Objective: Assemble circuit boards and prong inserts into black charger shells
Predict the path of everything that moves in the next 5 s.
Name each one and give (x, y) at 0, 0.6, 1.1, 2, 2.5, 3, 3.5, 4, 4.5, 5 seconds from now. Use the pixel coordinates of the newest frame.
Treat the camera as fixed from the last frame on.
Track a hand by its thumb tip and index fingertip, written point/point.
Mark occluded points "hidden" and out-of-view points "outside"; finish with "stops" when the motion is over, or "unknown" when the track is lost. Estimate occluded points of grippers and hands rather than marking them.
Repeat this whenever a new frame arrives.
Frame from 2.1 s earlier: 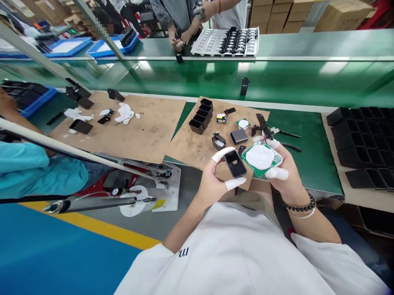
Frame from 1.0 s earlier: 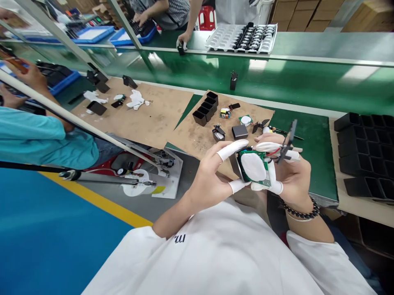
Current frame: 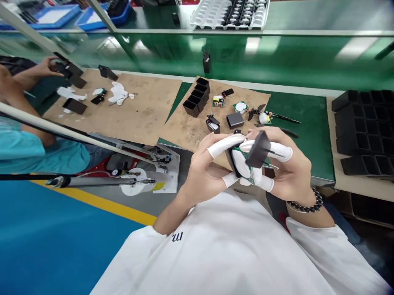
black charger shell: (235, 161) (236, 161) (235, 162) (226, 162) (224, 165) (226, 164) (227, 163) (223, 182) (224, 157) (225, 149)
green circuit board with wired prong insert: (243, 164) (247, 163) (246, 163) (243, 164) (240, 166) (238, 170) (234, 162) (221, 169) (226, 154) (227, 147)

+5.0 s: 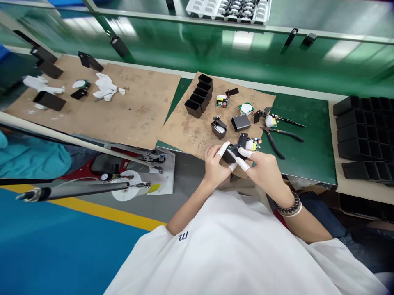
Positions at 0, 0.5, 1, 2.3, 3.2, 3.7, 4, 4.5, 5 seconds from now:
black charger shell: (233, 155) (229, 134) (216, 142) (244, 170) (248, 160) (277, 76) (292, 69) (283, 63) (283, 63)
green circuit board with wired prong insert: (235, 152) (232, 133) hidden (257, 163) (250, 159) (281, 70) (295, 62) (286, 54) (286, 54)
black charger shell: (193, 108) (193, 108) (193, 108) (193, 108) (193, 108) (193, 108) (193, 108) (193, 108) (208, 148)
left hand: (234, 160)/(230, 143) (215, 161)/(211, 144) (209, 161)/(205, 150) (248, 165)/(231, 144) (219, 145)/(233, 158) (231, 159)/(234, 153) (208, 154)/(207, 148) (201, 115)/(182, 97) (216, 149)/(204, 136)
right hand: (240, 159)/(235, 152) (231, 151)/(228, 143) (227, 154)/(225, 149) (251, 153)/(242, 148) (246, 163)/(247, 147) (269, 88)/(273, 75) (285, 71)/(295, 64) (282, 119)/(271, 111) (271, 116)/(272, 113)

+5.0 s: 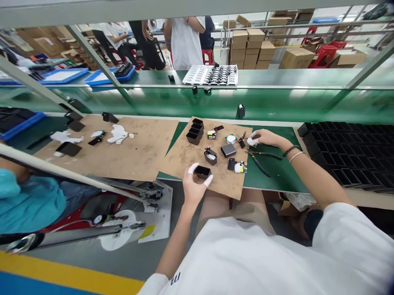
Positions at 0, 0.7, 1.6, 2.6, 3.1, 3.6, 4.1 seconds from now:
black charger shell: (202, 173) (217, 173) (225, 180) (228, 195) (227, 197) (232, 197) (230, 186)
green circuit board with wired prong insert: (253, 141) (248, 159) (248, 183) (242, 196) (239, 201) (231, 190) (232, 185)
left hand: (209, 174)/(198, 163) (224, 176)/(212, 163) (233, 189)/(221, 163) (234, 199)/(234, 170) (235, 202)/(233, 175) (236, 214)/(233, 183) (234, 199)/(229, 175)
right hand: (250, 142)/(251, 140) (251, 154)/(247, 155) (246, 199)/(252, 169) (241, 206)/(246, 183) (242, 206)/(242, 190) (241, 199)/(240, 177) (238, 180)/(239, 179)

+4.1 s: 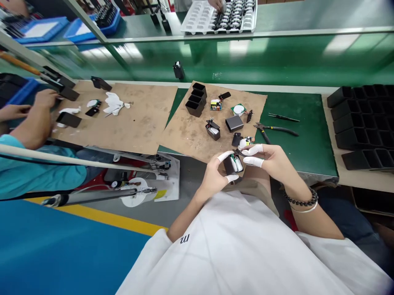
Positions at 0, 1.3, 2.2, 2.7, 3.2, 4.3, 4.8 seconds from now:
black charger shell: (233, 165) (202, 138) (215, 142) (215, 144) (212, 143) hidden hidden
green circuit board with wired prong insert: (235, 163) (204, 138) hidden hidden hidden hidden hidden
left hand: (237, 177)/(233, 153) (197, 161)/(189, 149) (220, 156)/(225, 147) (226, 166)/(210, 137) (231, 161)/(218, 144) (238, 188)/(220, 151) (235, 170)/(222, 147)
right hand: (242, 159)/(243, 157) (223, 157)/(221, 154) (222, 161)/(225, 142) (225, 152)/(230, 151) (235, 146)/(224, 149) (225, 158)/(220, 145) (237, 152)/(224, 156)

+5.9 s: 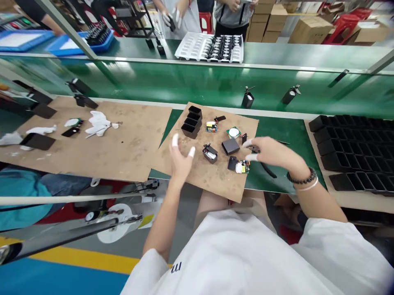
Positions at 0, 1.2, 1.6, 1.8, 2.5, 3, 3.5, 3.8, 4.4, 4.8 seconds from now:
black charger shell: (189, 130) (228, 178) (233, 174) (233, 174) (242, 196) (247, 202) (248, 204) (246, 203) (245, 206) (247, 209)
green circuit board with wired prong insert: (242, 167) (261, 180) (269, 177) (261, 175) (259, 204) (266, 212) (264, 210) (261, 209) (259, 211) (258, 216)
left hand: (194, 149)/(179, 135) (232, 185)/(221, 166) (242, 184)/(225, 163) (237, 185)/(227, 163) (252, 206)/(250, 176) (258, 210)/(257, 181) (260, 214)/(258, 182) (260, 215)/(256, 182) (261, 217)/(256, 184) (257, 217)/(257, 187)
right hand: (245, 154)/(239, 145) (268, 183)/(245, 169) (278, 179)/(259, 172) (263, 179)/(258, 167) (258, 219)/(260, 188) (266, 232)/(267, 193) (260, 224)/(268, 193) (259, 227)/(266, 193) (257, 227)/(263, 196) (258, 226)/(259, 201)

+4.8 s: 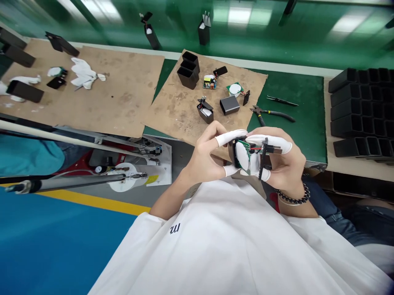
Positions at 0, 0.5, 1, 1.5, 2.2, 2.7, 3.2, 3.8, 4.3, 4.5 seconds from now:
black charger shell: (235, 153) (235, 154) (240, 160) (241, 169) (238, 166) (236, 164) (231, 140) (229, 136) stops
green circuit board with wired prong insert: (244, 157) (242, 154) (247, 162) (251, 170) (249, 167) (239, 160) (234, 138) (232, 134) (231, 132) (231, 136)
left hand: (246, 164)/(248, 133) (241, 164)/(241, 140) (246, 171)/(246, 142) (254, 188)/(251, 149) (251, 182)/(249, 147) (240, 180)/(241, 159) (230, 144)/(230, 126) (232, 143)/(227, 127) stops
right hand: (244, 169)/(248, 142) (239, 168)/(242, 142) (244, 180)/(251, 148) (257, 182)/(262, 153) (249, 184)/(253, 155) (244, 162)/(243, 139) (238, 137)/(238, 129) (232, 137)/(230, 138) (229, 134)/(231, 135) (227, 133)/(235, 133)

